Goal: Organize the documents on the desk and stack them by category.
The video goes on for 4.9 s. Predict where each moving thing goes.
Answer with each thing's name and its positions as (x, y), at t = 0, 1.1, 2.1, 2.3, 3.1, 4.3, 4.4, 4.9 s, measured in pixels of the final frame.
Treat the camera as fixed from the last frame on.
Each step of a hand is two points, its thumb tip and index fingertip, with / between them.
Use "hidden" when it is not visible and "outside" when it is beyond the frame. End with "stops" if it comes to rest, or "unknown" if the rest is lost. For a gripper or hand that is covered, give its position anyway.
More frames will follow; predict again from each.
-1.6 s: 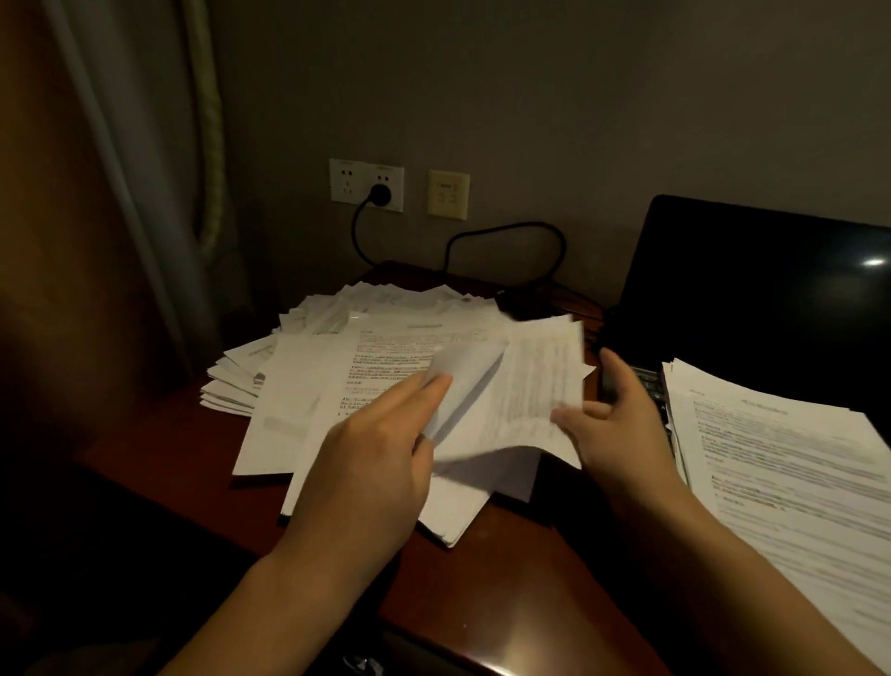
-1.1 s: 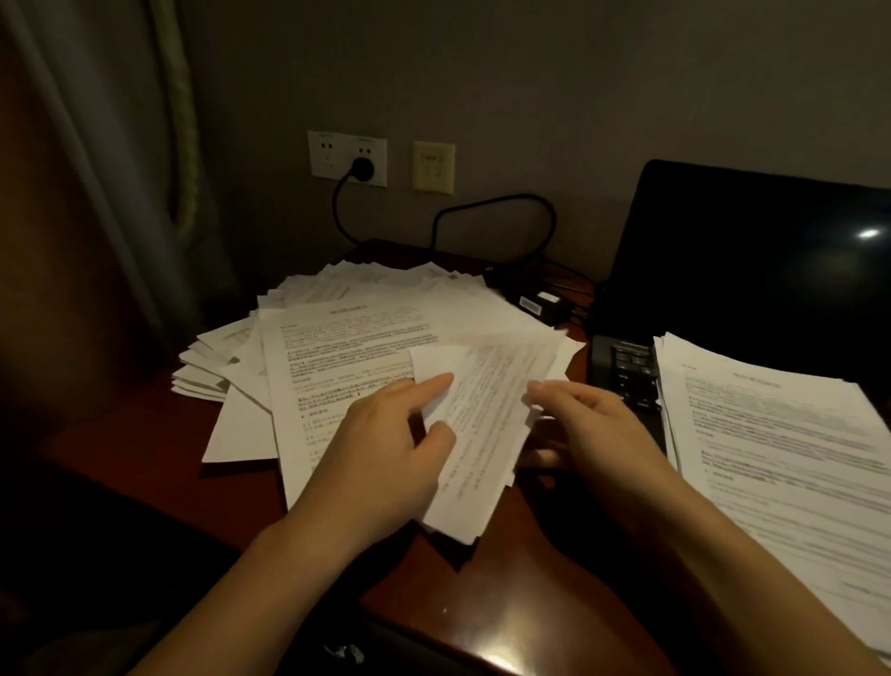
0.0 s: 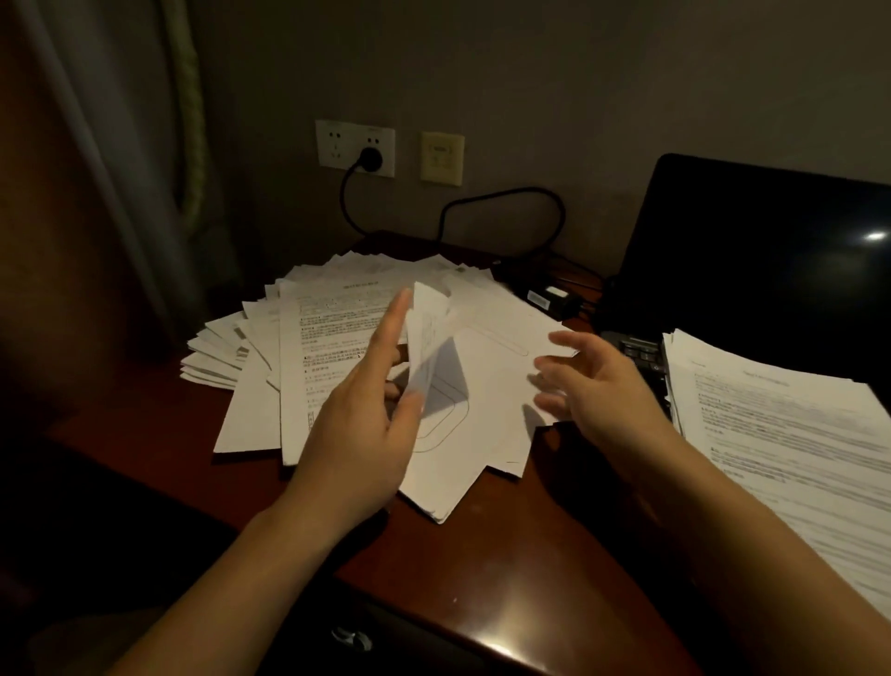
bundle of printed contract pages: (369, 362) (412, 368) (446, 371) (443, 373) (436, 371) (504, 297) (517, 278) (493, 275)
left hand: (430, 381)/(412, 291) (444, 395)/(431, 314) (516, 449)/(512, 369) (470, 409)/(489, 361) (490, 443)/(505, 385) (398, 324)/(379, 270) (386, 304)/(372, 265) (429, 310)/(439, 291)
right hand: (539, 363)/(547, 329) (535, 352)/(546, 363) (527, 405)/(515, 413) (528, 411)/(515, 424) (536, 415)/(516, 423) (577, 381)/(590, 359) (587, 367)/(602, 349) (599, 356)/(595, 358)

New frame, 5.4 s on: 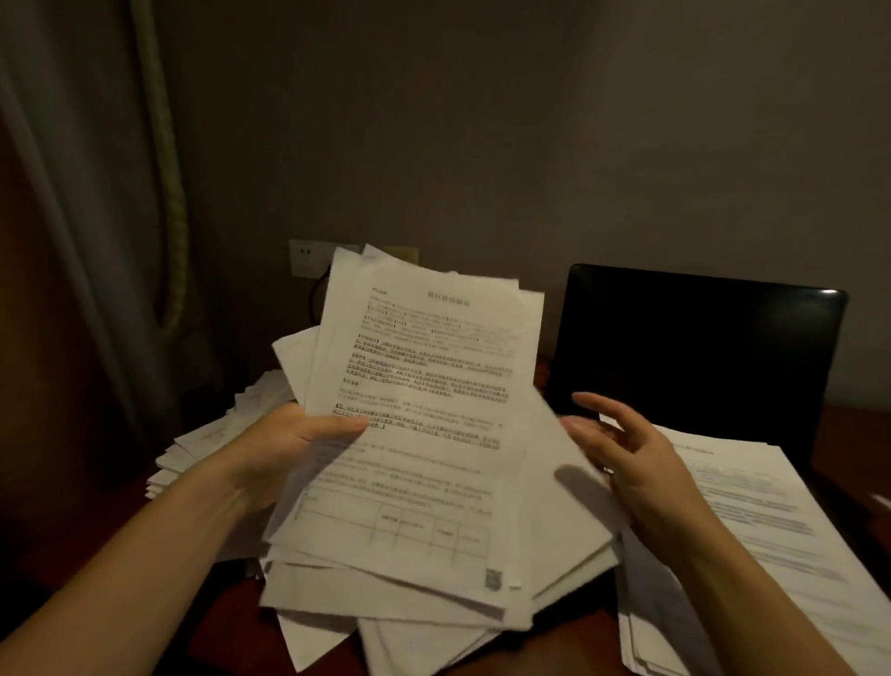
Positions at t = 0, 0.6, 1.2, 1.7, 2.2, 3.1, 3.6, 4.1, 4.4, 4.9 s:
bundle of printed contract pages: (418, 432) (493, 411) (486, 393) (488, 447) (717, 538) (768, 575) (691, 523) stops
bundle of stamped forms and drawing sheets: (309, 634) (309, 634) (309, 634) (309, 634) (309, 634) (309, 634) (309, 634) (371, 528) (378, 533) (356, 507)
left hand: (368, 425)/(376, 405) (424, 431)/(434, 412) (432, 444)/(436, 418) (438, 443)/(447, 421) (593, 480)/(594, 423) (652, 511)/(631, 483) (524, 507)/(506, 462) (358, 464)/(352, 442) (360, 501)/(358, 446) (315, 473)/(348, 451)
right hand: (567, 431)/(573, 397) (559, 418)/(547, 413) (528, 447)/(558, 394) (551, 445)/(558, 403) (751, 510)/(750, 487) (789, 544)/(803, 515) (585, 492)/(587, 476) (411, 471)/(415, 444) (407, 443)/(414, 422) (373, 409)/(407, 387)

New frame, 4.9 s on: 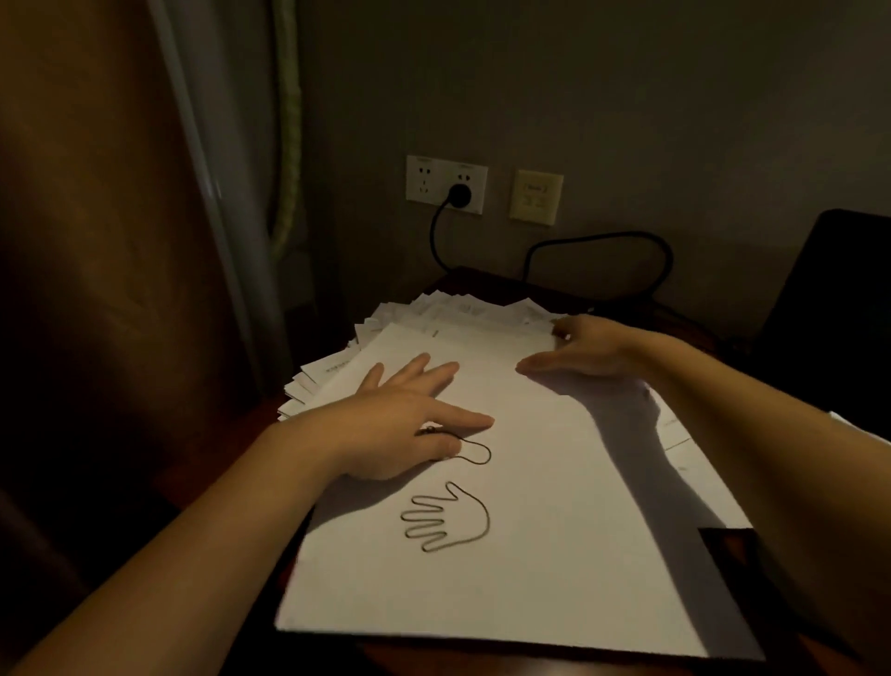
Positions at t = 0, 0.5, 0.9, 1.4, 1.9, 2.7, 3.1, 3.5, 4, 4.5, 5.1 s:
bundle of stamped forms and drawing sheets: (515, 488) (503, 390) (621, 370) (632, 333) (552, 416) (567, 423) (639, 393) (775, 264) (614, 445) (724, 373) (666, 324)
left hand: (460, 435)/(496, 414) (515, 418)/(507, 366) (554, 443)/(558, 404) (404, 326)/(429, 316) (524, 443)/(522, 389) (500, 423)/(499, 373) (493, 417)/(493, 365) (450, 358)/(457, 344) (508, 430)/(518, 380) (461, 348)/(463, 323) (423, 320)/(446, 322)
right hand: (516, 366)/(547, 344) (561, 364)/(577, 359) (723, 331)/(727, 328) (724, 330)/(710, 335) (607, 421)/(617, 443) (661, 526)/(635, 472) (815, 360)/(758, 326) outside/(790, 230) (691, 367)/(666, 401) (813, 307)/(732, 306) (756, 279)/(693, 276)

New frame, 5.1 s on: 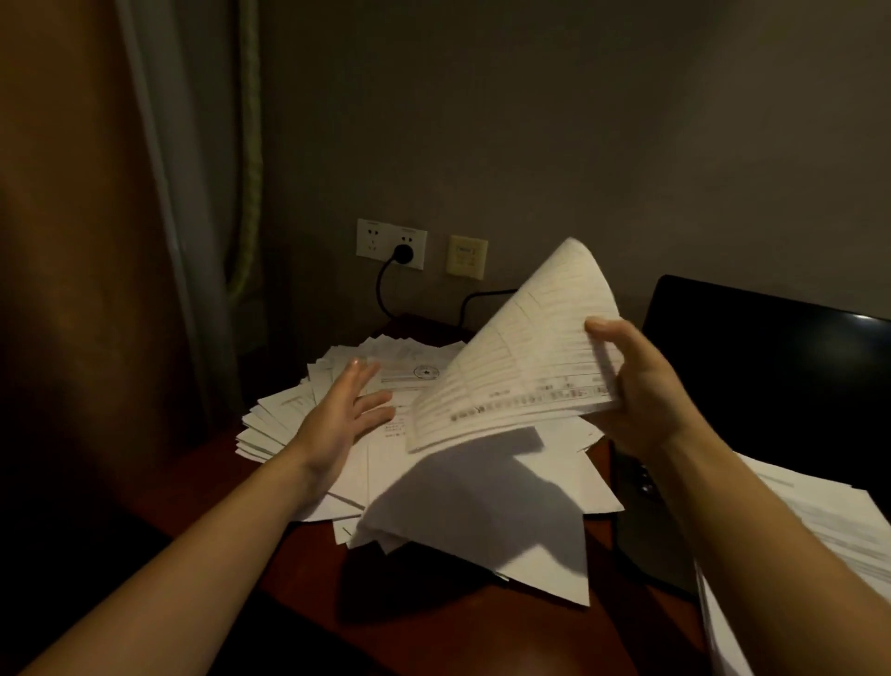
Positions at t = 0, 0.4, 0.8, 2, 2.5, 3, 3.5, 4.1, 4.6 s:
bundle of stamped forms and drawing sheets: (529, 355) (482, 435) (489, 451) (596, 436) (579, 431) (590, 452) (592, 455) (595, 452) (612, 442)
stapled printed contract: hidden hidden hidden hidden (446, 423) (446, 423) (448, 425) (450, 432) (459, 320)
left hand: (361, 356)/(382, 359) (435, 432)/(422, 373) (438, 465)/(430, 381) (437, 446)/(412, 423) (468, 375)/(502, 391) (415, 410)/(401, 393) (407, 408)/(389, 402) (386, 392)/(367, 410) (352, 335)/(358, 334)
right hand: (577, 325)/(551, 322) (541, 462)/(542, 462) (532, 450)/(536, 454) (641, 465)/(639, 455) (630, 476)/(626, 451) (641, 491)/(637, 476) (642, 493)/(640, 496) (641, 488)/(638, 477) (651, 487)/(645, 469)

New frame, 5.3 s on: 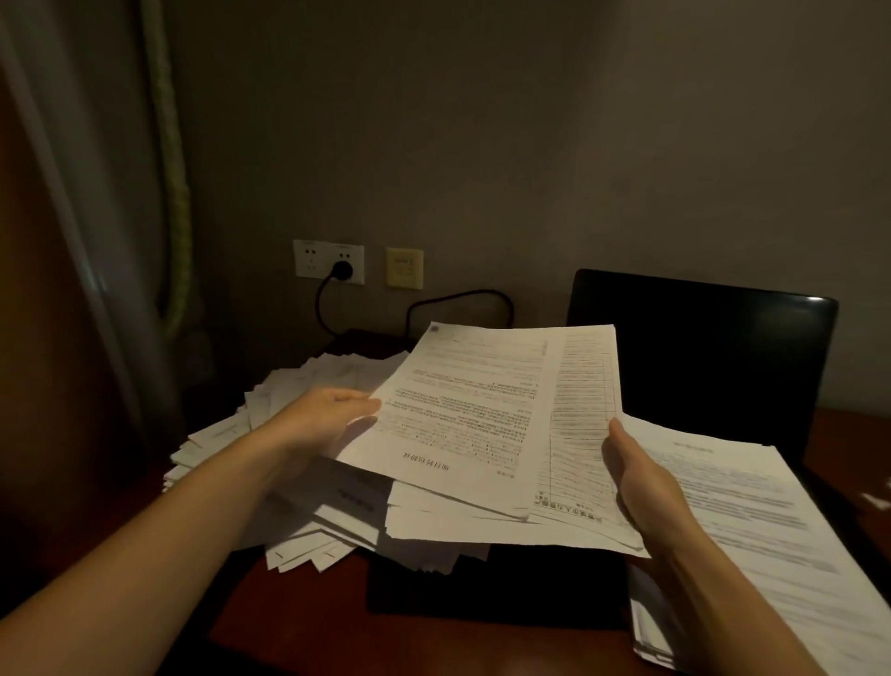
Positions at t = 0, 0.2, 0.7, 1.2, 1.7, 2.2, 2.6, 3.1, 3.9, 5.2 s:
bundle of stamped forms and drawing sheets: (564, 446) (568, 450) (568, 465) (524, 491) (530, 483) (595, 427) (593, 421) (541, 363) (522, 376) (752, 540)
stapled printed contract: (459, 411) (458, 409) (451, 462) (492, 386) (481, 382) (489, 412) (502, 441) (525, 368) (509, 374) (747, 531)
left hand: (382, 400)/(390, 409) (330, 398)/(353, 354) (406, 381)/(391, 370) (375, 401)/(372, 396) (378, 364)/(367, 375) (410, 396)/(415, 391) (432, 430)/(431, 404) (419, 367)/(420, 347) (419, 407)/(411, 389) (655, 475)/(661, 422)
right hand: (606, 421)/(581, 423) (602, 420)/(581, 428) (578, 448)/(561, 448) (606, 422)/(587, 427) (602, 421)/(577, 417) (567, 437)/(574, 419) (555, 450)/(562, 426) (572, 430)/(564, 415) (544, 457)/(560, 420) (812, 537)/(835, 480)

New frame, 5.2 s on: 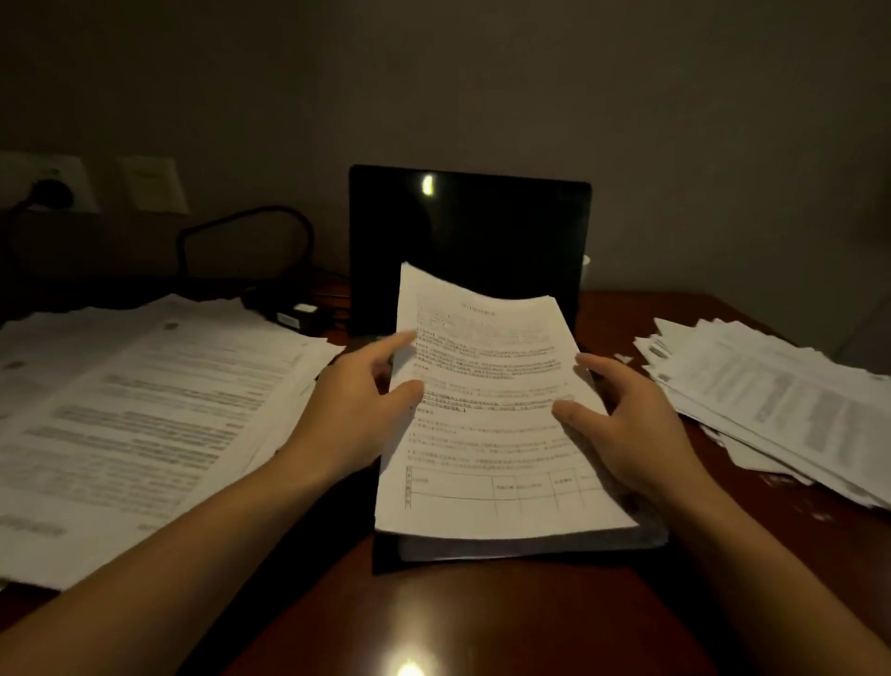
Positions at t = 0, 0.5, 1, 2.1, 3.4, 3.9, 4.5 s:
bundle of stamped forms and drawing sheets: (494, 418) (506, 442) (491, 449) hidden hidden hidden hidden
stapled printed contract: (494, 411) (503, 431) (465, 404) stops
printed contract sheets: (139, 432) (139, 432) (139, 432) (208, 441) (132, 449) (99, 450) (89, 457)
left hand: (422, 376)/(425, 321) (431, 414)/(432, 406) (368, 403)/(366, 361) (55, 432)/(105, 415) (111, 473)/(112, 399) (162, 550)/(182, 448) (142, 531)/(143, 438)
right hand: (558, 400)/(578, 346) (547, 420)/(555, 402) (406, 405)/(406, 369) (230, 440)/(268, 357) (236, 427)/(250, 397) (198, 490)/(233, 379) (183, 485)/(231, 378)

